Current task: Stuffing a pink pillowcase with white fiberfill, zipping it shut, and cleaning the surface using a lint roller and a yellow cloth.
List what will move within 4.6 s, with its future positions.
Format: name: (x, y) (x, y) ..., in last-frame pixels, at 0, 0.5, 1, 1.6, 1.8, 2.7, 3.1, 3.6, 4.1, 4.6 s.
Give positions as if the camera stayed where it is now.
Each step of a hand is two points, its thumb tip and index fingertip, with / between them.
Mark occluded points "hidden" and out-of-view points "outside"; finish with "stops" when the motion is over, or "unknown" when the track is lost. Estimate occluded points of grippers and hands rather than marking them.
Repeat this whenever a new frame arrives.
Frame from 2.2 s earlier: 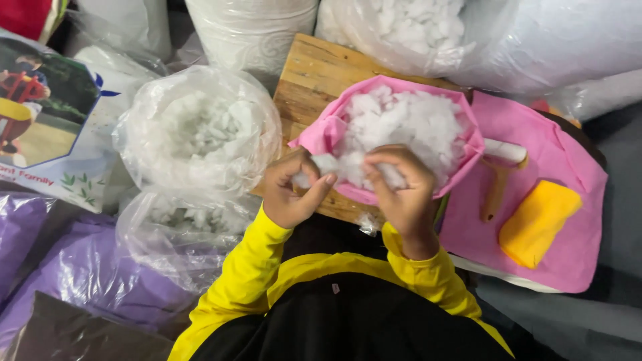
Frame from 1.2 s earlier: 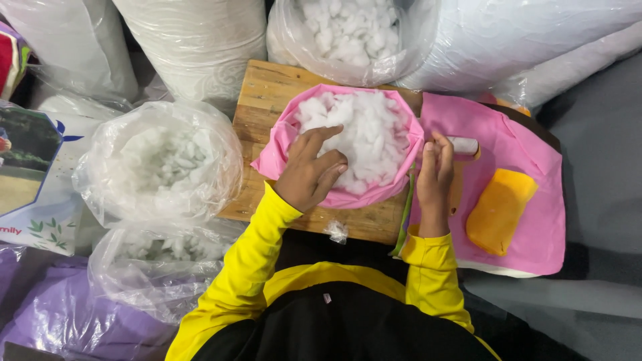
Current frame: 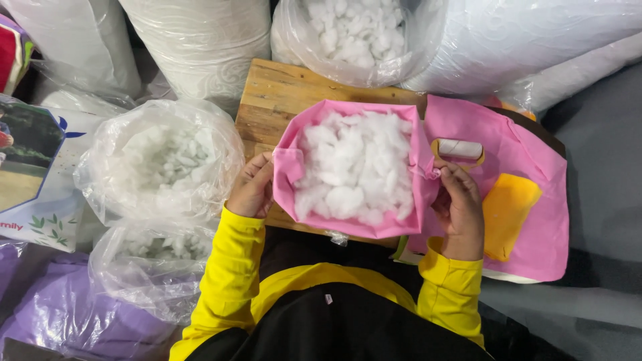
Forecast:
pink zippered pillowcase: (355, 168) (353, 179) (356, 167) (357, 158) (381, 149) (380, 161) (359, 113) (361, 138) (365, 153) (362, 159)
left hand: (275, 160)/(283, 160) (270, 170)/(273, 170) (256, 164)/(248, 151) (235, 157)/(254, 111) (215, 127)/(248, 98) (219, 80)/(197, 57) (216, 35)/(198, 28) (270, 145)/(266, 143) (342, 206)/(343, 202) (349, 239)/(351, 226)
right hand: (444, 171)/(436, 163) (441, 175)/(440, 170) (450, 169)/(437, 156) (501, 147)/(468, 144) (564, 141)/(544, 126) (553, 156)/(568, 154) (562, 136)/(560, 132) (466, 187)/(470, 175) (331, 210)/(342, 207) (349, 227)/(357, 227)

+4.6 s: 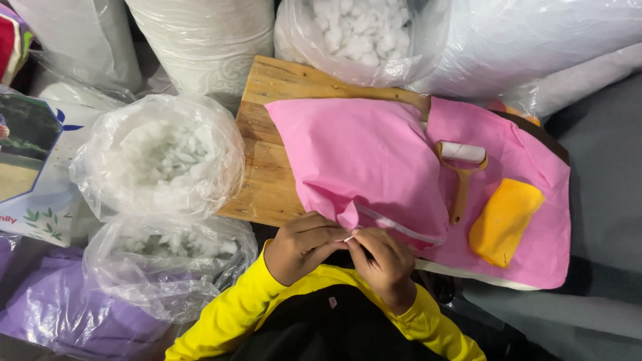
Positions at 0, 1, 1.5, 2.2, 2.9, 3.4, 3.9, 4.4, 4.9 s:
pink zippered pillowcase: (363, 165) (362, 166) (344, 187) (351, 182) (355, 187) (385, 210) (348, 191) (352, 188) (355, 161)
left hand: (347, 246)/(350, 233) (329, 248)/(337, 250) (276, 251)/(281, 239) (351, 165)/(340, 127) (315, 162)/(291, 141) (299, 211)/(280, 187) (354, 177)/(349, 143) (350, 158)/(347, 130) (354, 154)/(350, 123)
right hand: (347, 234)/(356, 234) (374, 238)/(373, 240) (444, 233)/(447, 230) (357, 172)/(370, 140) (432, 158)/(441, 145) (491, 170)/(516, 154) (365, 167)/(377, 139) (356, 154)/(362, 132) (362, 143)/(370, 118)

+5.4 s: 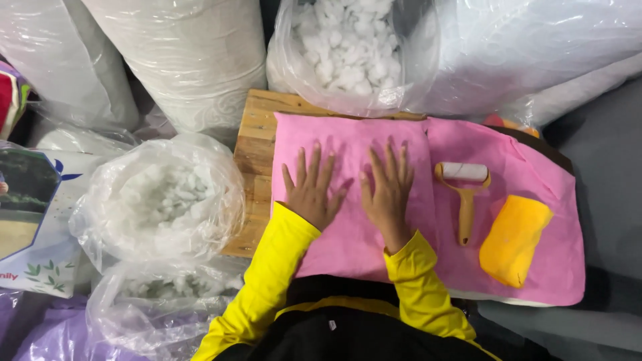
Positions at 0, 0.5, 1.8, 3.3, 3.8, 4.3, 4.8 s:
pink zippered pillowcase: (351, 196) (355, 193) (351, 193) (343, 190) (342, 180) (339, 188) (340, 193)
left hand: (345, 187)/(332, 150) (343, 224)/(329, 190) (303, 149)/(277, 146) (335, 176)/(324, 144) (343, 154)/(337, 124) (338, 175)/(328, 146) (338, 251)/(323, 206)
right hand: (359, 173)/(366, 147) (365, 217)/(369, 190) (394, 166)/(426, 154) (355, 180)/(364, 152) (347, 155)/(358, 128) (343, 181)/(351, 153) (350, 226)/(352, 200)

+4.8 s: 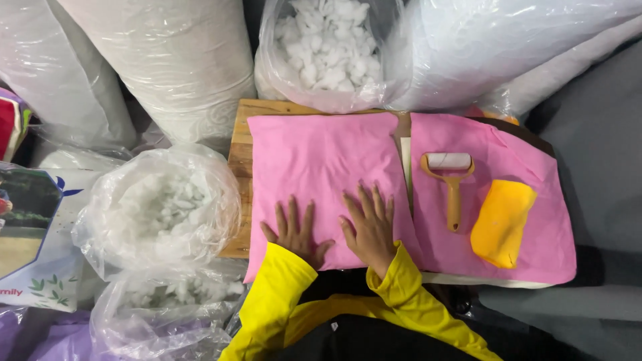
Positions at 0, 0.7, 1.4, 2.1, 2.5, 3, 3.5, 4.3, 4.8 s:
lint roller with tan handle: (450, 178) (450, 178) (450, 178) (450, 178) (450, 178) (418, 170) (276, 135) (343, 247) (332, 135)
left hand: (331, 247)/(314, 203) (339, 227)/(322, 197) (329, 227)/(316, 198) (322, 183)/(308, 154) (296, 208)/(271, 183) (288, 239)/(263, 210) (293, 238)/(263, 207) (280, 226)/(262, 204) (333, 259)/(303, 203)
right hand: (340, 221)/(340, 195) (342, 214)/(346, 190) (329, 218)/(329, 192) (330, 187)/(333, 160) (380, 197)/(386, 180) (416, 202)/(426, 176) (283, 155)/(278, 139) (363, 284)/(354, 255) (335, 155)/(335, 135)

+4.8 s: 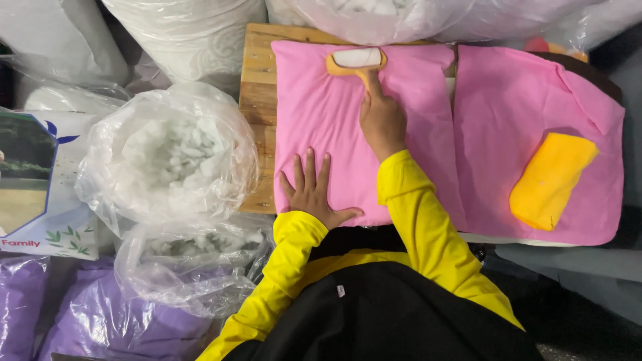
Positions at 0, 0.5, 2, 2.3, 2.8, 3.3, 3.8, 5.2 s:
lint roller with tan handle: (363, 70) (390, 179) (463, 221) (437, 134) (437, 131) (414, 191) (357, 82) (443, 215)
left hand: (359, 216)/(327, 154) (357, 218)/(325, 155) (422, 231)/(407, 165) (416, 229)/(401, 165) (413, 226)/(398, 164) (362, 229)/(343, 172) (348, 213)/(342, 174) (337, 214)/(285, 164)
right hand: (366, 96)/(368, 70) (397, 209)/(393, 180) (476, 260)/(477, 231) (437, 156)/(445, 131) (440, 162)/(445, 134) (419, 220)/(419, 195) (362, 111)/(362, 86) (466, 241)/(454, 216)

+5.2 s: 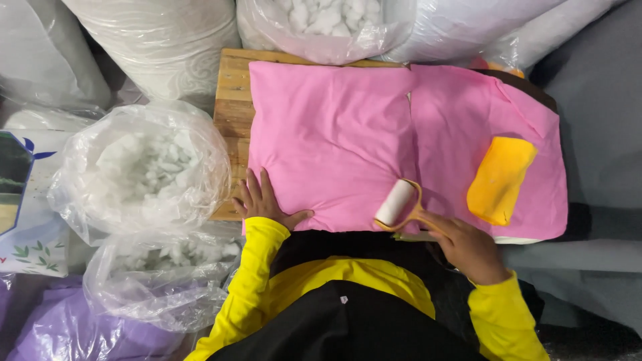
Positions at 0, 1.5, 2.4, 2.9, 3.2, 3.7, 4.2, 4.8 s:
lint roller with tan handle: (406, 210) (403, 97) (285, 119) (371, 191) (338, 108) (350, 162) (394, 172) (389, 107)
left hand: (312, 217)/(261, 171) (296, 184)/(279, 139) (310, 211)/(275, 172) (343, 212)/(304, 160) (340, 203)/(309, 159) (340, 207)/(307, 159) (367, 217)/(349, 158) (366, 216)/(343, 158)
right hand: (428, 232)/(416, 210) (402, 130)/(418, 116) (294, 144)/(286, 120) (381, 227)/(377, 198) (340, 135)/(340, 111) (354, 192)/(353, 166) (396, 197)/(400, 174) (386, 128)/(392, 102)

